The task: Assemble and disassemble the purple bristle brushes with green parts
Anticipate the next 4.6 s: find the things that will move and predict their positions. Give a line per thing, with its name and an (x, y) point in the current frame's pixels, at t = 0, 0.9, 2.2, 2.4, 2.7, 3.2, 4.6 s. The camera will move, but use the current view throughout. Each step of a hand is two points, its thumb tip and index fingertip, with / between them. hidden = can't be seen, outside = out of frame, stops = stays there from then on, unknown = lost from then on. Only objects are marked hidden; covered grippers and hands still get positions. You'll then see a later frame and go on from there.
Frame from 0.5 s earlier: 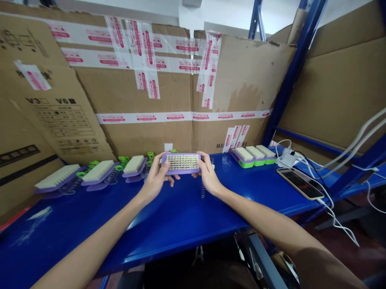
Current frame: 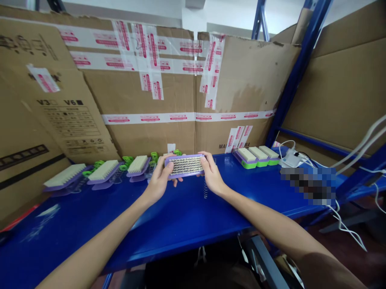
purple bristle brush with green base: (186, 166) (188, 168) (177, 171) (170, 166) (180, 160) (182, 167) (182, 166)
left hand: (173, 161)/(176, 157) (173, 160)/(179, 165) (177, 164)/(176, 160) (173, 161)/(159, 152) (171, 158)/(164, 161) (172, 158)/(172, 160) (184, 174)/(176, 158)
right hand: (200, 157)/(197, 155) (205, 153)/(198, 160) (193, 162)/(190, 163) (182, 174)/(184, 169) (195, 159)/(192, 158) (185, 177)/(193, 158) (184, 175)/(192, 157)

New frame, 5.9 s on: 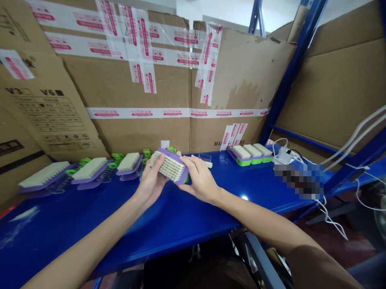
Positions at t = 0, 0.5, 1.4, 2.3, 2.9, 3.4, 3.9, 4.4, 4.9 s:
purple bristle brush with green base: (170, 166) (174, 162) (171, 174) (174, 174) stops
left hand: (165, 153)/(169, 154) (162, 153)/(170, 151) (177, 177)/(177, 155) (171, 181)/(175, 162) (173, 181)/(176, 160) (175, 181)/(175, 160) (173, 180)/(172, 158) (174, 180)/(173, 160) (173, 182)/(173, 161)
right hand: (176, 185)/(175, 158) (177, 179)/(185, 151) (182, 186)/(175, 161) (180, 186)/(178, 161) (179, 186)/(180, 160) (176, 185)/(181, 160) (175, 183)/(181, 159) (174, 183)/(183, 161) (174, 185)/(183, 162)

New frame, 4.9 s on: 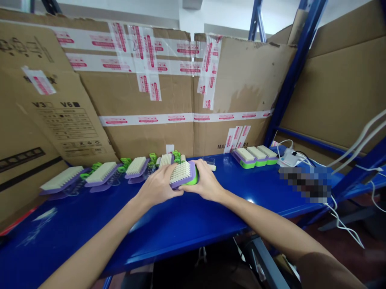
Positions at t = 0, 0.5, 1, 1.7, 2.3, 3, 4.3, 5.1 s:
left hand: (178, 184)/(178, 164) (179, 186)/(180, 166) (179, 185)/(179, 164) (180, 187)/(181, 165) (180, 186)/(181, 165) (181, 186)/(180, 164) (185, 192)/(182, 168) (181, 184)/(182, 165)
right hand: (179, 187)/(187, 165) (179, 191)/(185, 166) (178, 187)/(187, 165) (180, 191)/(187, 166) (178, 187)/(188, 165) (179, 186)/(186, 165) (183, 192)/(187, 173) (181, 187)/(187, 168)

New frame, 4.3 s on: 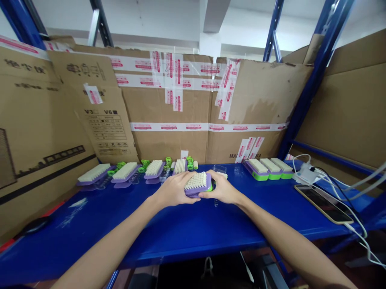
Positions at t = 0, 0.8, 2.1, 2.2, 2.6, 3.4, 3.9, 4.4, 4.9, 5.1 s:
left hand: (197, 198)/(197, 174) (194, 189)/(197, 171) (198, 194)/(197, 172) (198, 195)/(197, 172) (198, 196)/(198, 173) (194, 190)/(195, 170) (199, 194)/(197, 171) stops

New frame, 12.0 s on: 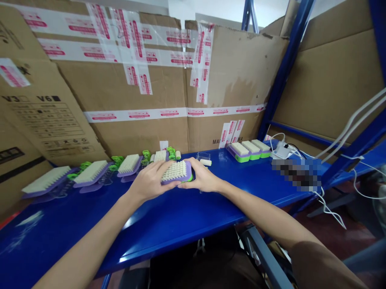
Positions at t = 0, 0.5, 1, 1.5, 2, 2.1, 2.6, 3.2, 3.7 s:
right hand: (177, 188)/(180, 164) (174, 189)/(182, 162) (176, 189)/(180, 164) (175, 184)/(182, 162) (177, 188)/(181, 162) (177, 189)/(181, 163) (175, 180)/(182, 159) (176, 179)/(181, 157) (181, 180)/(183, 159)

